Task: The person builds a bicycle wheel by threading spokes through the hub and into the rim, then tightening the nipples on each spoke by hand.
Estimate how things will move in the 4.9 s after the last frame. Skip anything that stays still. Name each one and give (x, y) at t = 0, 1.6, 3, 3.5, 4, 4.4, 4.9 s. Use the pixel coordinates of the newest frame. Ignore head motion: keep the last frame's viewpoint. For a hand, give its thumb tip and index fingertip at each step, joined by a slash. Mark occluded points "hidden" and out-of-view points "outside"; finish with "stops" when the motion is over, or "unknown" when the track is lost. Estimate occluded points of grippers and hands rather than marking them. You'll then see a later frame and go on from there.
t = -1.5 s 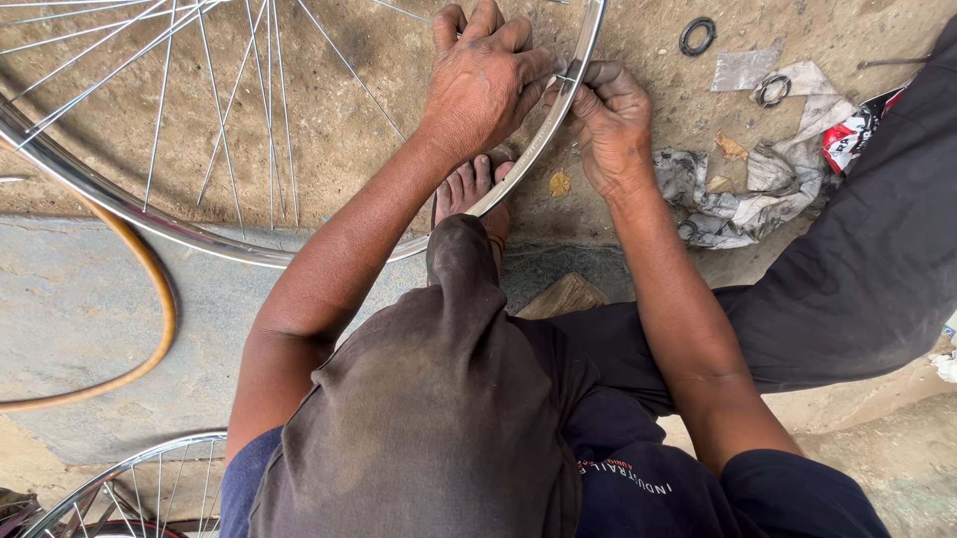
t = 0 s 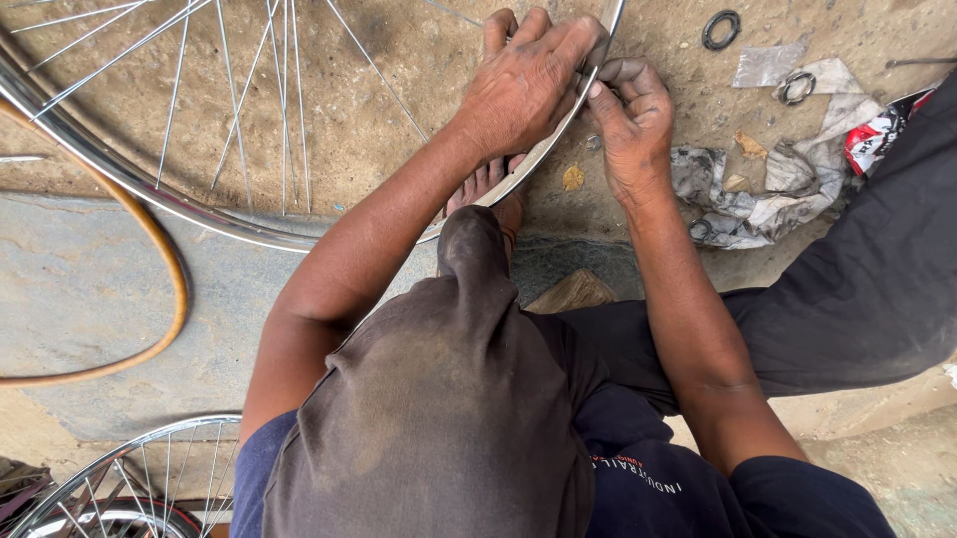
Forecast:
silver spoked bicycle wheel: (284, 45) (277, 50) outside outside (277, 22) (299, 34) (296, 53)
small silver spoke nipple: hidden hidden (587, 102) (591, 78) (596, 55) (573, 88) (547, 126)
left hand: (578, 84)/(587, 42) (295, 55)/(208, 29) (349, 73)/(268, 31) (427, 33)/(413, 18) (529, 45)/(540, 36) (546, 102)/(549, 82) (536, 137)/(539, 113)
right hand: (592, 87)/(600, 76) outside (587, 103)/(594, 93) (613, 35)/(625, 30) (607, 65)/(610, 52) (565, 127)/(570, 117) (556, 140)/(562, 129)

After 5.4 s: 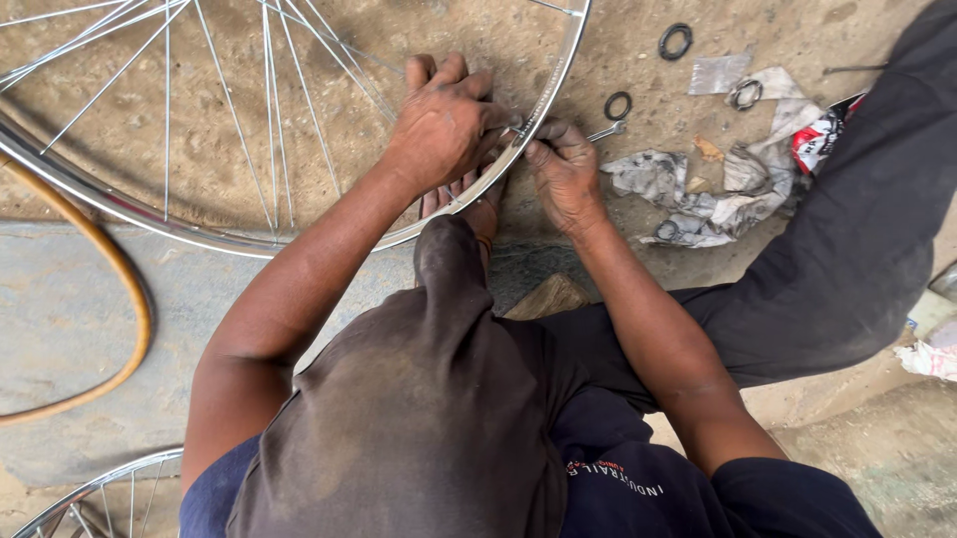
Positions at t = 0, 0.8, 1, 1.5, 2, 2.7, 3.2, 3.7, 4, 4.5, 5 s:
silver spoked bicycle wheel: (262, 45) (366, 13) outside (339, 4) outside outside outside outside outside (257, 17) outside
small silver spoke nipple: (517, 131) (483, 122) (487, 121) hidden hidden hidden hidden hidden hidden hidden hidden
small silver spoke nipple: hidden hidden hidden hidden hidden hidden (582, 86) (574, 62) (570, 68) (541, 80) hidden
left hand: (502, 142)/(507, 121) (465, 128)/(468, 109) (463, 132)/(465, 108) (480, 130)/(480, 116) (485, 121)/(489, 90) (512, 98)/(517, 63) outside (544, 68)/(546, 46) (543, 80)/(554, 54) (530, 80)/(539, 34) (561, 74)/(569, 23)
right hand: (530, 145)/(536, 133) (494, 138)/(494, 125) (501, 134)/(498, 119) (491, 140)/(491, 123) (540, 79)/(544, 68) outside (579, 86)/(579, 73) (579, 72)/(583, 65) (574, 75)/(580, 67) (557, 79)/(569, 64) (559, 84)/(565, 72)

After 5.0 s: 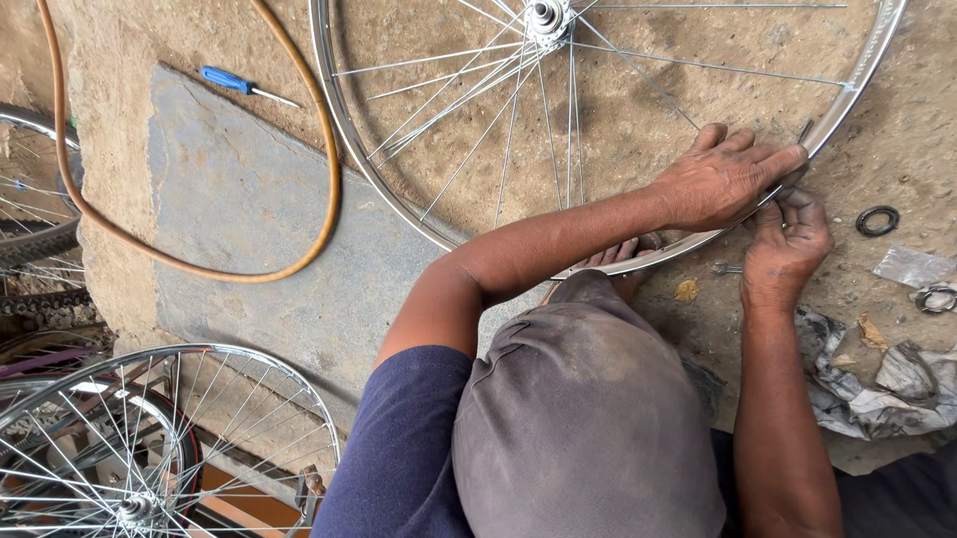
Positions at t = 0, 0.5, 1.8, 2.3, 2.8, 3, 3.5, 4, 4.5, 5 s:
silver spoked bicycle wheel: (561, 30) (560, 29) (554, 27) (555, 31) (555, 31) (559, 27) (563, 27) (570, 48) (566, 47) (565, 60)
small silver spoke nipple: hidden hidden hidden hidden hidden (929, 232) (852, 231) (773, 229) (721, 231) (715, 236)
left hand: (772, 189)/(803, 152) (772, 188)/(794, 154) (754, 181)/(790, 152) (649, 158)/(618, 98) (613, 138)/(574, 81) (610, 102)/(538, 52) (583, 146)/(544, 100) (633, 149)/(608, 118) (694, 219)/(702, 211) (680, 245)/(698, 226)
right hand: (763, 197)/(776, 189) (762, 198)/(778, 190) (890, 195)/(911, 184) outside outside (924, 239)/(939, 236) (695, 245)/(703, 237) (762, 234)/(773, 233) (722, 239)/(731, 236) (712, 247)/(720, 241)

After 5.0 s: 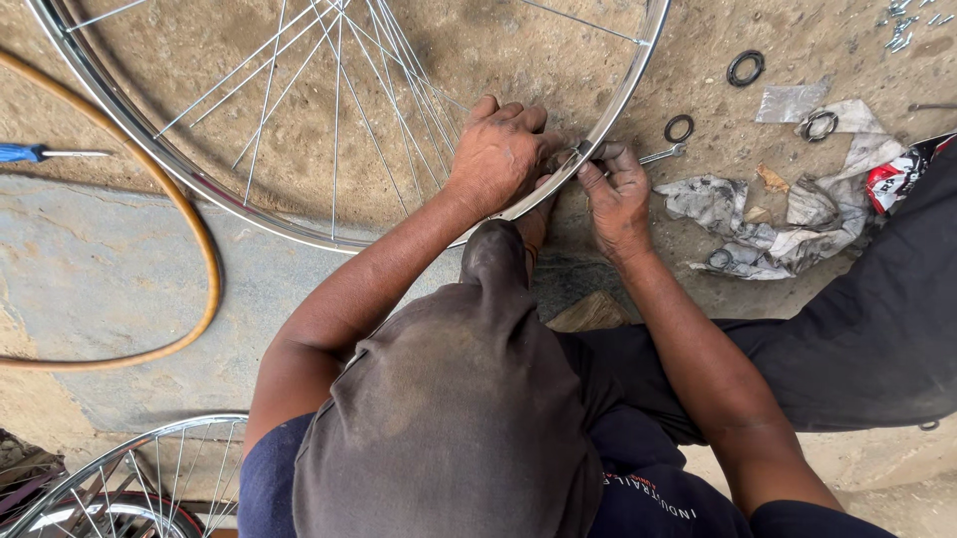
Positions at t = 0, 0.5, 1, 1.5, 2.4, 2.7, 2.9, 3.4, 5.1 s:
silver spoked bicycle wheel: (341, 30) (344, 37) (345, 40) (348, 42) (345, 44) (345, 46) (346, 46) (345, 48) (323, 54)
left hand: (549, 173)/(558, 148) (545, 171)/(556, 150) (542, 165)/(555, 148) (541, 163)/(555, 148) (571, 157)/(584, 125) (567, 155)/(584, 123) (567, 153)/(586, 126) (571, 151)/(587, 124) (575, 128)/(587, 99)
right hand: (579, 164)/(584, 154) (576, 165)/(583, 152) (576, 165)/(583, 154) (579, 163)/(587, 152) (581, 160)/(587, 148) (581, 158)/(588, 148) (585, 163)/(598, 144) (588, 157)/(602, 136) unknown

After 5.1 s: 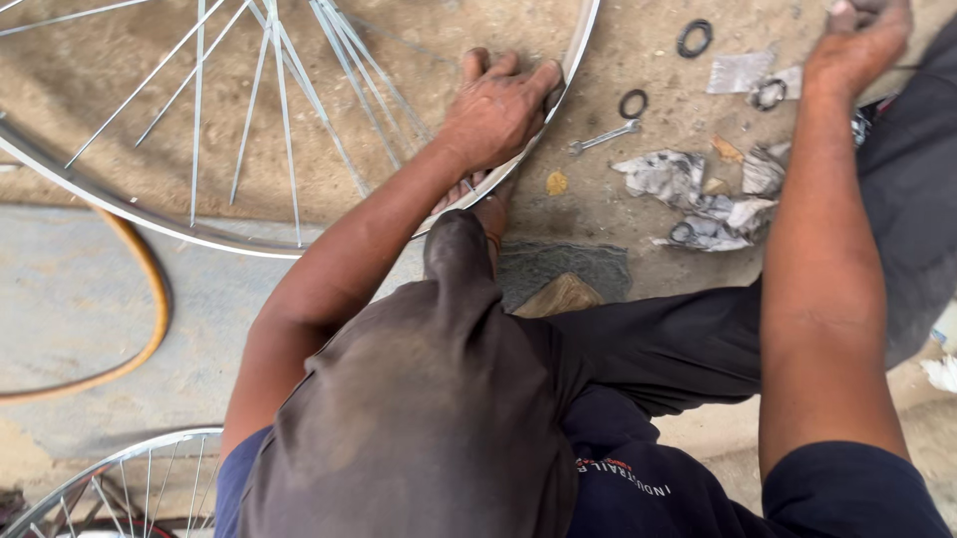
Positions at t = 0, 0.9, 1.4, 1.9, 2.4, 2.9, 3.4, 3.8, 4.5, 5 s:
small silver spoke nipple: hidden hidden (721, 63) (594, 84) (570, 34) (568, 37) (569, 37) hidden hidden hidden
left hand: (537, 110)/(548, 79) (414, 84)/(401, 60) unknown

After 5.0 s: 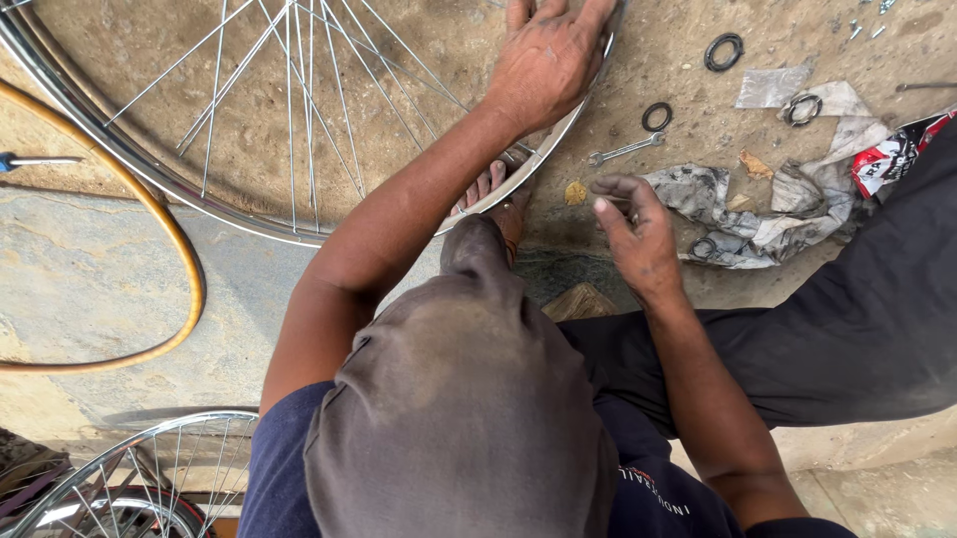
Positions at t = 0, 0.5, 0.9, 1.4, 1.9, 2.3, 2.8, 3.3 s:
silver spoked bicycle wheel: (302, 37) (304, 28) (290, 6) outside outside (227, 33) (186, 0) outside
left hand: (592, 52)/outside (590, 45)/(604, 1) (552, 42)/outside (549, 5)/outside outside outside (536, 51)/outside (524, 45)/outside
right hand: (597, 203)/(600, 182) (595, 194)/(597, 174) (583, 179)/(584, 161) (580, 154)/(580, 143) (603, 161)/(601, 150) (600, 155)/(595, 143) (570, 77)/(591, 27) outside

